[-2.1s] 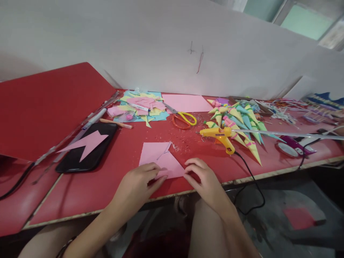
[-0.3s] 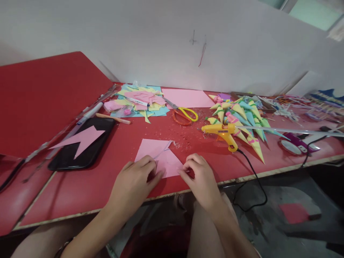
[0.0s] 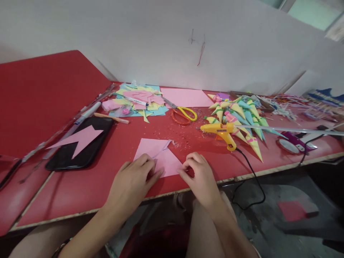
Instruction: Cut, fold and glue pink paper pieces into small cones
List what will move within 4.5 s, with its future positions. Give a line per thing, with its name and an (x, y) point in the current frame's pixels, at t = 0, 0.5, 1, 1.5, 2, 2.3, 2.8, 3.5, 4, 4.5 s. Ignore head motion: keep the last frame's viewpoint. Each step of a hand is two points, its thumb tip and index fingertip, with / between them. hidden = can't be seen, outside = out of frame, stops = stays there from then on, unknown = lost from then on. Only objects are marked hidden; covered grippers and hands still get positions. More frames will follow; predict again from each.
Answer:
left hand: (159, 168)/(152, 175) (160, 168)/(157, 167) (151, 181)/(174, 176) (140, 184)/(152, 179) (163, 169)/(158, 156) (161, 170)/(158, 167) (164, 167)/(152, 171) (162, 168)/(151, 173) (162, 168)/(153, 173) (161, 166)/(150, 173)
right hand: (181, 168)/(183, 174) (191, 171)/(180, 170) (187, 176)/(173, 175) (179, 177)/(175, 172) (175, 171)/(174, 165) (177, 170)/(175, 172) (180, 167)/(178, 172) (175, 167)/(178, 171) stops

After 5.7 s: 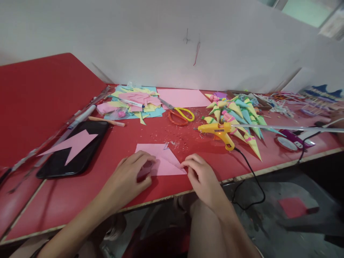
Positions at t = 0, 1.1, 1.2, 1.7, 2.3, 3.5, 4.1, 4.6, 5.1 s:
pink paper piece: (167, 165) (160, 175) (161, 174) stops
left hand: (148, 174)/(155, 163) (144, 170)/(158, 173) (145, 172)/(161, 173) (155, 186)/(153, 186) (152, 177)/(141, 188) (140, 194)/(143, 186) (146, 189)/(153, 188) (150, 184)/(148, 187) (147, 182)/(137, 191)
right hand: (189, 171)/(178, 170) (171, 179)/(163, 176) (173, 176)/(166, 180) (165, 182)/(166, 184) (166, 172)/(173, 179) (166, 174)/(165, 173) (168, 186)/(162, 186) (165, 178)/(168, 181) (166, 173)/(178, 178)

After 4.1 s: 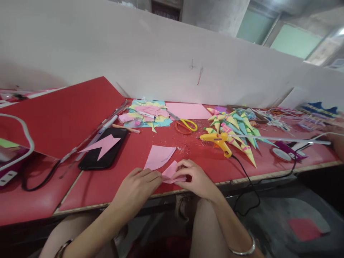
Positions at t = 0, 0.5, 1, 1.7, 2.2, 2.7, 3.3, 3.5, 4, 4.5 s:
pink paper piece: (171, 173) (170, 172) (170, 172) (170, 172) (172, 171) (171, 172) (168, 175) (168, 175) (174, 167) (178, 162)
left hand: (157, 184)/(162, 185) (161, 180)/(158, 183) (158, 178)/(150, 186) (154, 182)/(162, 175) (155, 204)/(165, 184) (143, 200)/(157, 187) (164, 166)/(158, 173) (174, 154)/(171, 160) (171, 169)/(178, 163) (174, 171)/(176, 158)
right hand: (175, 183)/(171, 181) (173, 176)/(175, 179) (173, 172)/(183, 176) (172, 173)/(181, 177) (167, 176)/(175, 170) (182, 172)/(183, 170) (171, 182)/(166, 169) (172, 180)/(164, 167) (182, 164)/(177, 166) (219, 147)/(223, 141)

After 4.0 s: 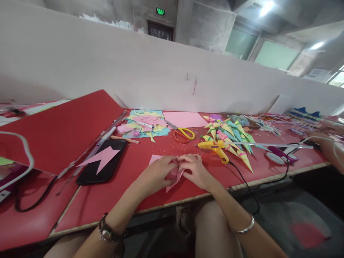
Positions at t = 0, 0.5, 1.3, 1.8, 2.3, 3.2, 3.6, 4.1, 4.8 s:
pink paper piece: (175, 176) (179, 172) (173, 170) stops
yellow hot glue gun: (215, 147) (216, 147) (199, 153) (193, 161) (191, 162) (193, 153) (193, 149) (193, 146) (209, 137)
left hand: (172, 179)/(179, 172) (175, 181)/(176, 167) (170, 171)/(174, 165) (170, 171)/(174, 165) (170, 172)/(174, 165) (170, 172)/(171, 163) (170, 173)/(170, 163) (168, 173)/(165, 158) (168, 172)/(159, 162)
right hand: (183, 173)/(178, 176) (218, 154)/(221, 148) (202, 164)/(206, 157) (201, 170)/(202, 165) (203, 169)/(203, 165) (204, 160)/(203, 159) (203, 156)/(203, 154) (203, 152)/(202, 150) (211, 144)/(210, 140)

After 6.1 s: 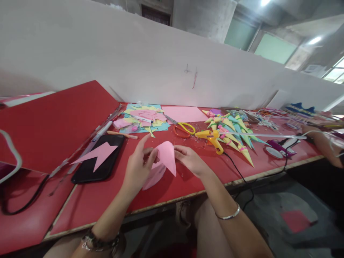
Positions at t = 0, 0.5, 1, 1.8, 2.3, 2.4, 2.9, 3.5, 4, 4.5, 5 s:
pink paper piece: (167, 156) (168, 160) (174, 150) (174, 151) (172, 154) (173, 154) (172, 153) (169, 153) (165, 155) (166, 154) (165, 157)
left hand: (158, 150)/(151, 135) (159, 152)/(155, 136) (170, 160)/(168, 147) (163, 153)/(163, 167) (159, 152)/(159, 158) (159, 152)/(158, 158) (155, 151)/(153, 157) (150, 149)/(147, 157) (167, 158)/(164, 166) (167, 158)/(167, 165) (161, 156)/(161, 166)
right hand: (170, 152)/(165, 152) (168, 161)/(165, 154) (174, 151)/(175, 150) (174, 153)/(174, 154) (173, 156)/(177, 160) (173, 156)/(177, 161) (174, 155)/(175, 158) (173, 154)/(173, 156) (172, 156)/(172, 159) (178, 151)/(178, 163) (172, 160)/(172, 165)

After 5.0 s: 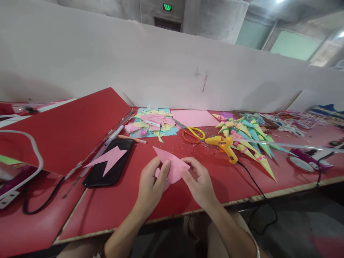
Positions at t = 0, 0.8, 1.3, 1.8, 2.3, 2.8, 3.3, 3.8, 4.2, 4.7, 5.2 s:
pink paper piece: (173, 165) (172, 172) stops
left hand: (169, 163)/(169, 174) (161, 160)/(161, 162) (159, 161)/(158, 161) (159, 161)/(158, 165) (157, 158)/(156, 160) (158, 159)/(156, 160) (155, 160)/(155, 162) stops
right hand: (180, 169)/(180, 174) (177, 176)/(182, 187) (177, 176)/(184, 187) (176, 178)/(183, 188) (174, 179)/(179, 189) (176, 179)/(179, 190) (177, 180)/(177, 189) (177, 180)/(176, 189) (178, 179)/(175, 186) stops

